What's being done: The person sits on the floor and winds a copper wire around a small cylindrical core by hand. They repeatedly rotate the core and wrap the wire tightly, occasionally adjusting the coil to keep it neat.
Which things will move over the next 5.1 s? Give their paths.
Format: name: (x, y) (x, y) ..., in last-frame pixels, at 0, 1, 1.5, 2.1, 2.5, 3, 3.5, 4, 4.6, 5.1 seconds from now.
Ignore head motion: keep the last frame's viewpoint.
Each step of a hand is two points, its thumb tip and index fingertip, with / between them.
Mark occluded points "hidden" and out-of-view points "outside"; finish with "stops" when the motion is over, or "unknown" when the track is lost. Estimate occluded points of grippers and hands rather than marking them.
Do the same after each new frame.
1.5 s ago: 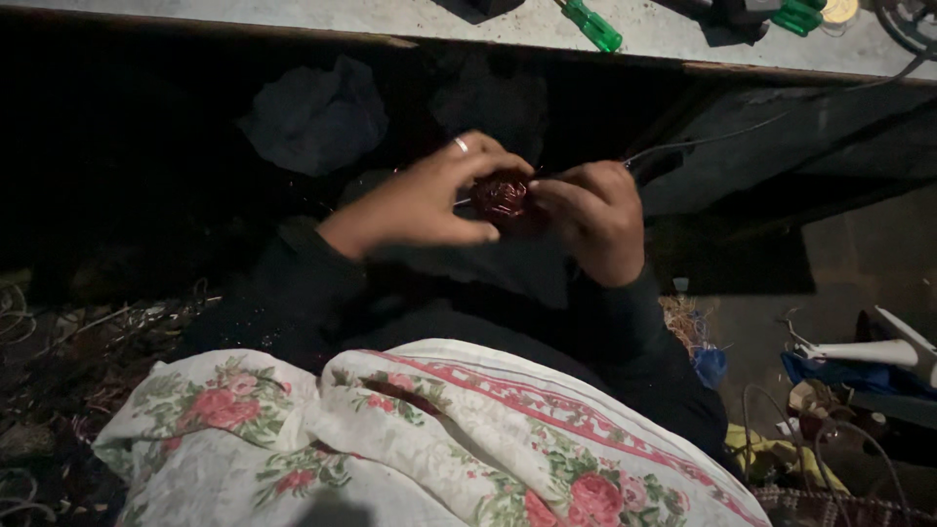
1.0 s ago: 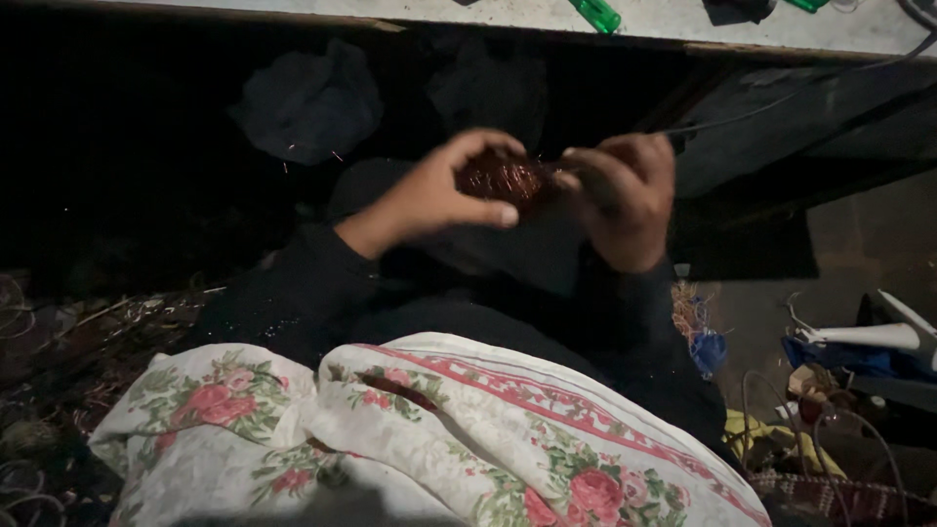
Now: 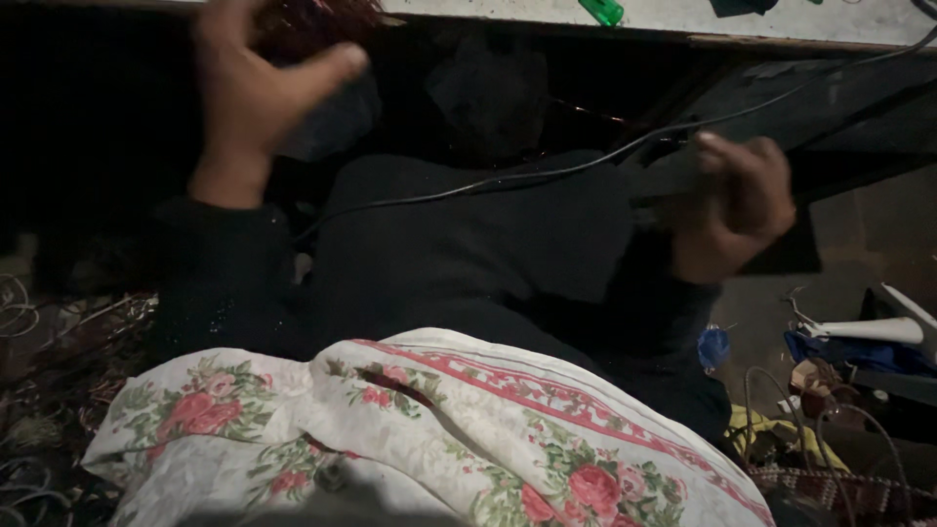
ball of copper wire: (430, 85) (470, 174) (472, 101) (497, 220) (408, 62) (471, 203) (440, 102) (507, 174) (573, 142) (680, 61)
right hand: (711, 159)/(718, 137) (535, 199)/(535, 188) (475, 204)/(462, 192) (539, 204)/(546, 186) (458, 210)/(443, 189) (511, 203)/(512, 189) (476, 187)/(482, 124) (509, 219)/(522, 153) (709, 252)/(722, 229) (884, 396)/(872, 366)

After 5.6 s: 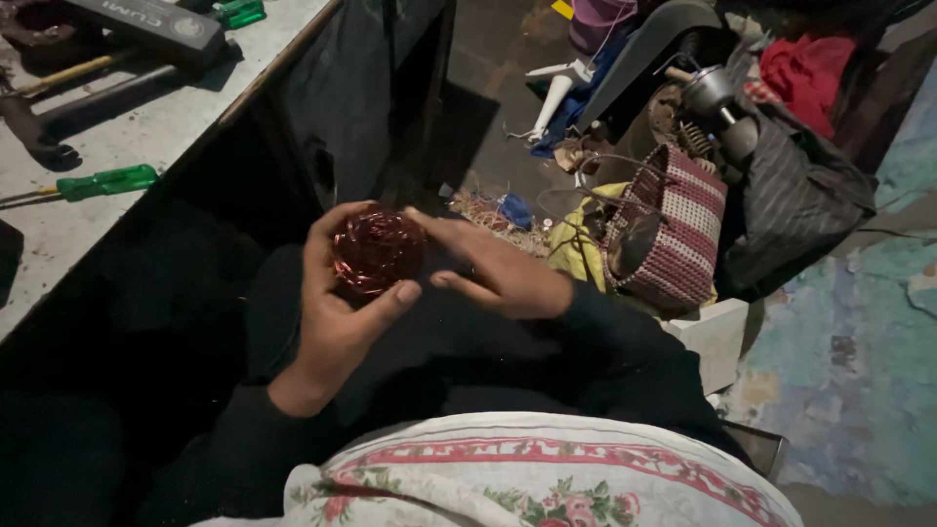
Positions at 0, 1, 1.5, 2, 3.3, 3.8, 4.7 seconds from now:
ball of copper wire: (376, 250) (447, 286) (432, 285) (393, 205) (288, 199) outside (311, 204)
left hand: (410, 288)/(358, 204) (462, 310)/(449, 251) (452, 333)/(436, 237) (422, 235)/(371, 156) (313, 249)/(232, 178) outside (346, 236)/(261, 182)
right hand: (440, 283)/(416, 215) (497, 284)/(481, 272) (463, 256)/(462, 240) (450, 277)/(446, 266) (424, 308)/(379, 283) (515, 328)/(475, 328) (393, 262)/(364, 219)

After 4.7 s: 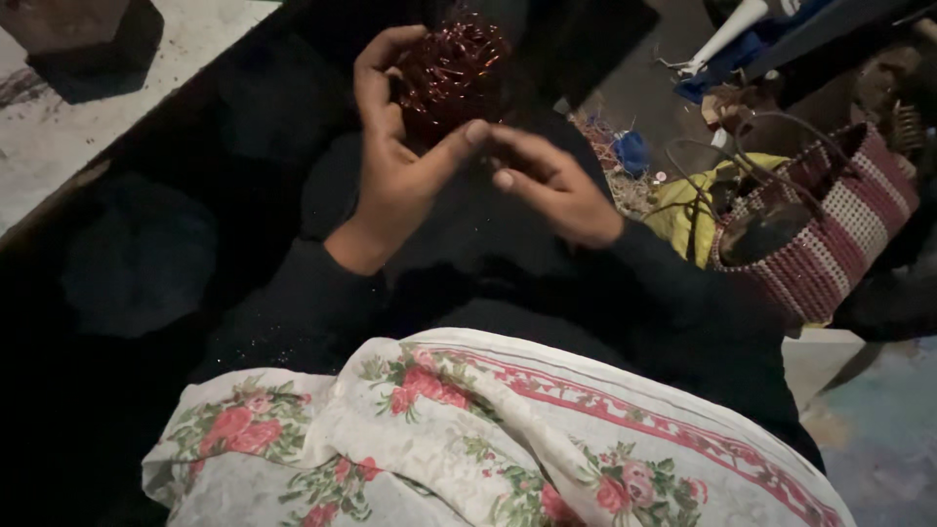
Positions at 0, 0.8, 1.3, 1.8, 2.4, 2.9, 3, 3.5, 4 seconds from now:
ball of copper wire: (451, 85) (511, 150) (242, 54) (73, 96) (420, 121) (250, 188) (334, 207) (294, 191) (338, 178)
left hand: (473, 133)/(408, 42) (504, 207)/(491, 77) (294, 59)/(207, 18) (130, 54)/(61, 40) (472, 151)/(369, 70) (341, 206)/(221, 150) (387, 238)/(305, 167) (348, 218)/(231, 167) (380, 192)/(330, 135)
right hand: (501, 180)/(485, 125) (535, 159)/(528, 158) (563, 302)/(534, 280) (745, 112)/(747, 70) (490, 173)/(459, 98) (457, 177)/(408, 179) (448, 128)/(402, 132) (396, 183)/(360, 168) (440, 155)/(423, 142)

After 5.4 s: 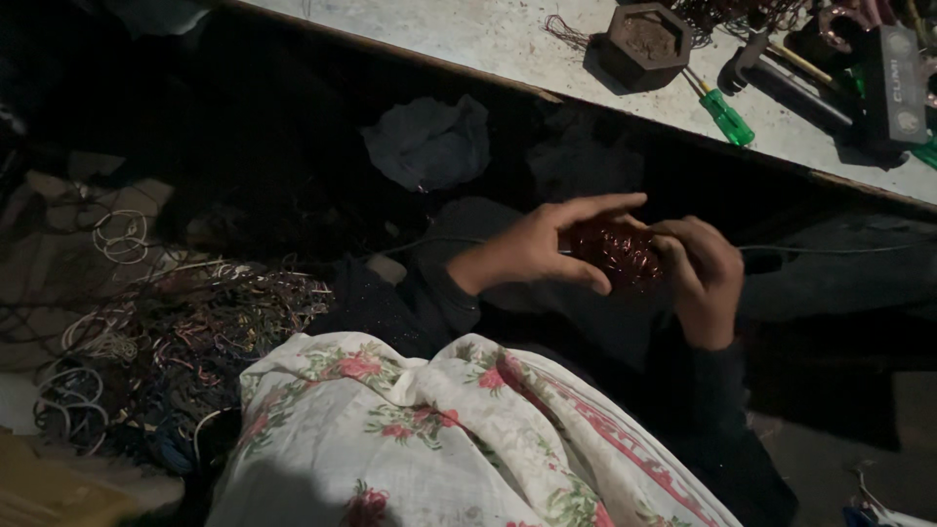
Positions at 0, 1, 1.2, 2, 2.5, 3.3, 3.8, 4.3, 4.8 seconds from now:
ball of copper wire: (615, 256) (611, 283) (613, 195) (607, 243) (585, 152) (618, 259) (570, 155) (590, 283) (572, 162)
left hand: (603, 298)/(644, 204) (589, 317)/(646, 228) (584, 234)/(611, 142) (593, 287)/(636, 212) (574, 189)/(556, 113) (589, 274)/(627, 199) (595, 196)/(581, 121) (565, 312)/(624, 212) (572, 209)/(557, 137)
right hand: (665, 237)/(659, 228) (649, 262)/(656, 259) (633, 230)/(631, 235) (665, 234)/(666, 235) (571, 250)/(559, 231) (637, 242)/(636, 237) (593, 263)/(588, 227) (631, 270)/(636, 262) (580, 271)/(588, 226)

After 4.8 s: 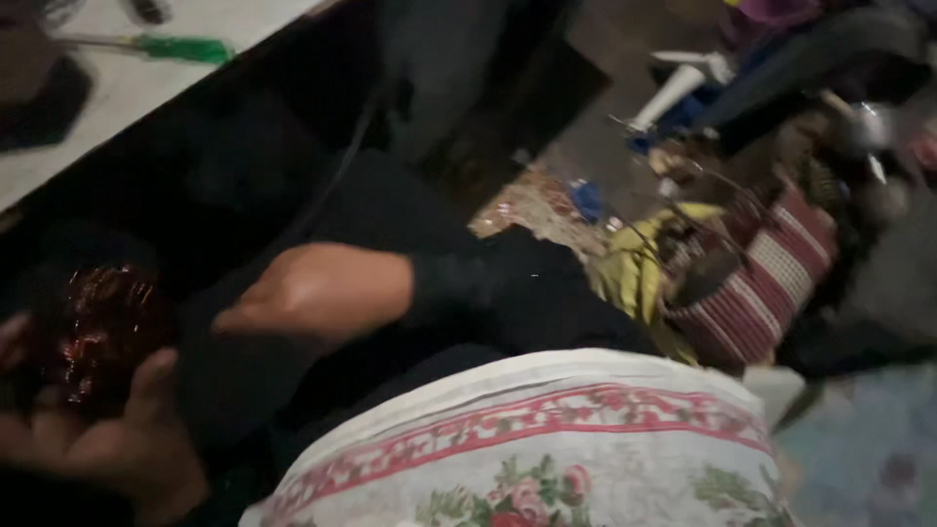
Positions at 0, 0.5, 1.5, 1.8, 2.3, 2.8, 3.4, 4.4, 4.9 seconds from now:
ball of copper wire: (100, 337) (219, 303) (365, 295) (360, 286) (366, 280) (342, 269) (334, 263) (345, 254) (342, 256)
left hand: (175, 350)/(40, 352) (241, 322)/(193, 290) (376, 322)/(366, 249) (375, 311)/(364, 253) (365, 312)/(354, 241) (333, 274)/(318, 217) (324, 259)/(316, 215) (332, 263)/(327, 209) (335, 267)/(326, 210)
right hand: (283, 341)/(224, 321) (299, 312)/(294, 305) (420, 311)/(369, 286) (409, 285)/(373, 262) (414, 276)/(409, 233) (344, 329)/(362, 226) (335, 313)/(348, 231) (346, 301)/(359, 210) (343, 303)/(356, 216)

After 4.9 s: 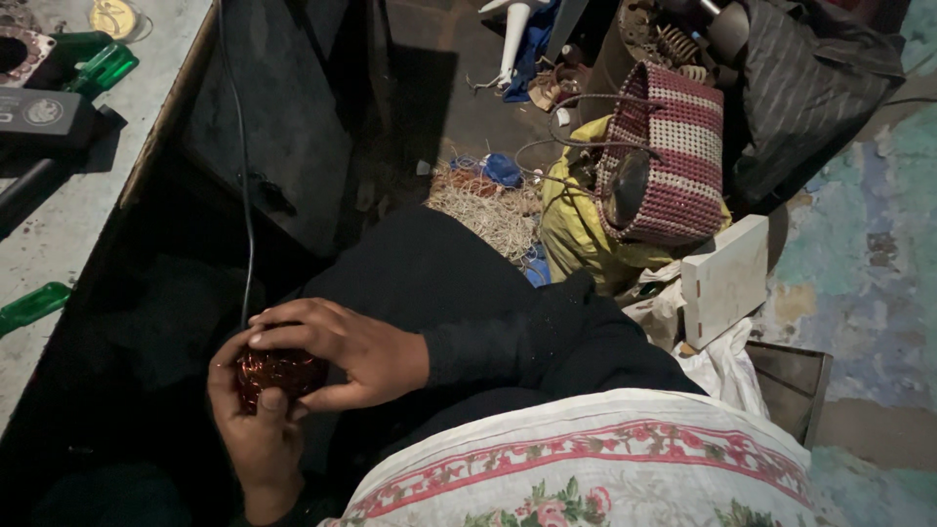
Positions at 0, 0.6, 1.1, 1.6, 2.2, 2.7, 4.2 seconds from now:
ball of copper wire: (278, 375) (279, 372) (280, 371) (278, 381) (283, 360) (288, 362) (346, 386)
left hand: (275, 391)/(249, 334) (276, 384)/(251, 332) (267, 379)/(252, 335) (234, 379)/(245, 343) (277, 393)/(250, 326) (332, 376)/(253, 318) (369, 413)/(342, 348)
right hand: (303, 414)/(261, 342) (304, 408)/(265, 335) (300, 415)/(261, 336) (298, 427)/(261, 353) (299, 398)/(260, 330) (294, 371)/(273, 357) (312, 344)/(286, 332)

